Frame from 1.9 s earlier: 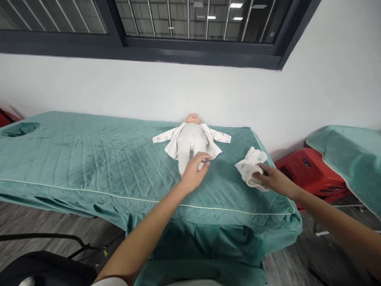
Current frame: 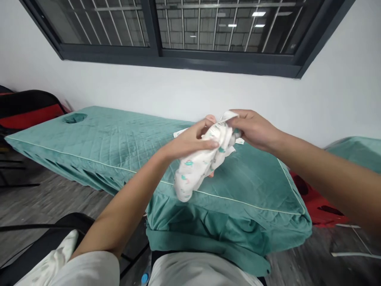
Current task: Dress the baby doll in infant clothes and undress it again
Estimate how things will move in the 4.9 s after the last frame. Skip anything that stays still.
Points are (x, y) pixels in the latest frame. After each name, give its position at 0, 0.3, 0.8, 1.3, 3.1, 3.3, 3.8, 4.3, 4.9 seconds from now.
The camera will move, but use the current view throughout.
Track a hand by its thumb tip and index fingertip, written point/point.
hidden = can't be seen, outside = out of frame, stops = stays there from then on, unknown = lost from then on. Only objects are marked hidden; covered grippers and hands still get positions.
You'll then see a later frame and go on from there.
white patterned baby pants: (205, 157) (220, 162) (220, 161) (206, 167) (206, 165) (207, 158) (202, 155) stops
left hand: (220, 144)/(217, 140) (213, 143)/(214, 141) (225, 156)/(227, 145) (208, 149)/(211, 145) (214, 149)/(215, 150) (213, 141)/(212, 143) (201, 140)/(201, 141) (201, 141)/(201, 143) (198, 135)/(195, 142)
right hand: (221, 125)/(223, 131) (226, 138)/(220, 140) (221, 125)/(224, 132) (213, 156)/(209, 153) (220, 155)/(219, 155) (221, 146)/(221, 146) (213, 142)/(215, 139) (203, 140)/(206, 144) (200, 143)/(198, 143)

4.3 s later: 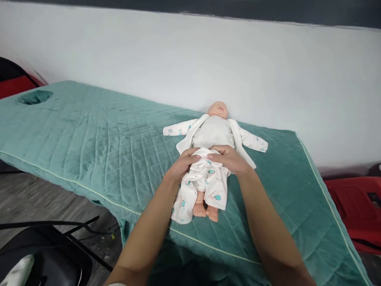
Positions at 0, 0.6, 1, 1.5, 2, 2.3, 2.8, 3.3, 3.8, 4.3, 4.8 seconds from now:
white patterned baby pants: (201, 179) (200, 180) (204, 177) (196, 183) (203, 180) (202, 189) (210, 208) (206, 204) (207, 196) (200, 182) (206, 179)
left hand: (202, 158)/(203, 157) (198, 146)/(194, 153) (201, 158)/(202, 157) (187, 146)/(194, 151) (189, 157)/(194, 158) (185, 170)/(192, 170) (196, 226)/(198, 212) (196, 221)/(196, 219) (187, 197)/(186, 195) (185, 159)/(186, 157) (187, 160)/(188, 158)
right hand: (207, 157)/(211, 161) (201, 161)/(197, 157) (212, 145)/(205, 145) (197, 176)/(191, 167) (195, 161)/(192, 152) (196, 173)/(196, 168) (206, 179)/(201, 182) (208, 178)/(208, 182) (206, 180)/(207, 180) (203, 173)/(201, 173) (210, 160)/(212, 162)

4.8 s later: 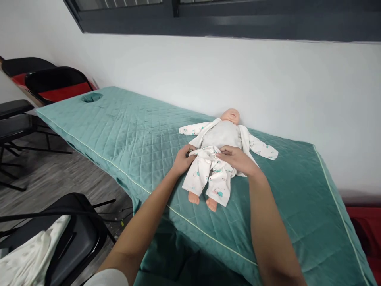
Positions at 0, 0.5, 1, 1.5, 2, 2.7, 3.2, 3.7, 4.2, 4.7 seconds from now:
left hand: (196, 155)/(197, 153) (211, 152)/(203, 157) (205, 150)/(207, 152) (204, 147)/(204, 148) (201, 141)/(199, 141) (203, 148)/(201, 147) (204, 142)/(202, 146) (201, 139)/(203, 140) (202, 141)/(204, 134) (201, 141)/(202, 140)
right hand: (215, 155)/(218, 159) (220, 149)/(218, 150) (218, 154)/(220, 154) (223, 151)/(225, 150) (233, 145)/(237, 146) (236, 157)/(237, 155) (237, 151)/(237, 154) (234, 155)/(237, 153) (236, 150)/(236, 155) (234, 153)/(235, 154)

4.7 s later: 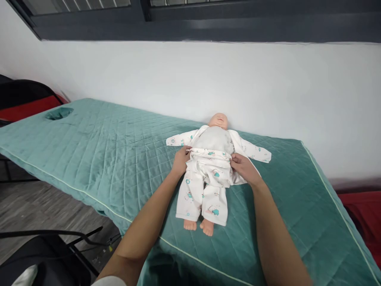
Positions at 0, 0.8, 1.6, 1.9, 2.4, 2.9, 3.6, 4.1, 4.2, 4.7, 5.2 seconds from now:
left hand: (192, 153)/(193, 150) (200, 157)/(205, 157) (199, 158)/(204, 156) (198, 157)/(203, 156) (194, 151)/(194, 153) (197, 151)/(196, 148) (199, 147)/(198, 148) (202, 138)/(199, 140) (202, 138)/(199, 140) (199, 144)/(199, 146) (198, 140)/(197, 141)
right hand: (228, 163)/(230, 164) (227, 162)/(227, 157) (227, 158)/(230, 158) (227, 162)/(229, 157) (233, 161)/(237, 160) (236, 153)/(236, 150) (226, 144)/(230, 147) (223, 136)/(229, 139) (225, 137)/(230, 140) (229, 139)/(231, 147) (229, 143)/(233, 144)

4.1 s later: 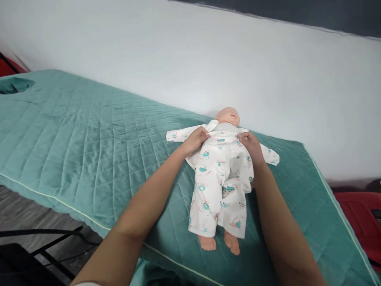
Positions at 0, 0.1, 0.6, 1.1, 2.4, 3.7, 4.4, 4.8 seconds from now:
left hand: (211, 135)/(207, 136) (211, 135)/(208, 137) (207, 142)/(208, 144) (206, 136)/(204, 138) (204, 148)/(209, 145) (208, 147)/(209, 143) (198, 142)/(201, 140) (207, 145)/(210, 146)
right hand: (238, 135)/(242, 138) (239, 135)/(242, 139) (243, 139)/(244, 147) (242, 143)/(245, 144) (239, 155)/(236, 148) (241, 151)/(242, 150) (242, 151)/(238, 152) (238, 153)/(234, 152)

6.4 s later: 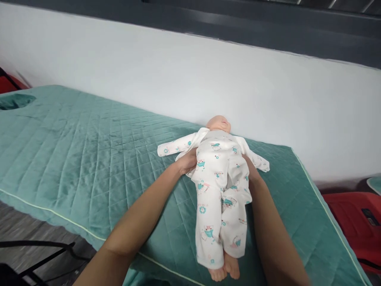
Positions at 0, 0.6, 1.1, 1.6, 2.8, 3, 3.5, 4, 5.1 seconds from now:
white patterned baby pants: (222, 195) (218, 197) (217, 195) (217, 193) (214, 189) (214, 183) (214, 187) stops
left hand: (211, 161)/(212, 152) (208, 149)/(208, 151) (205, 151)/(207, 150) unknown
right hand: (230, 160)/(229, 157) (228, 158)/(227, 157) (229, 155)/(227, 158) (230, 156)/(227, 155) (220, 138)/(226, 142) (221, 136)/(226, 139) (232, 148)/(226, 145) (248, 163)/(251, 169) (246, 157)/(241, 160)

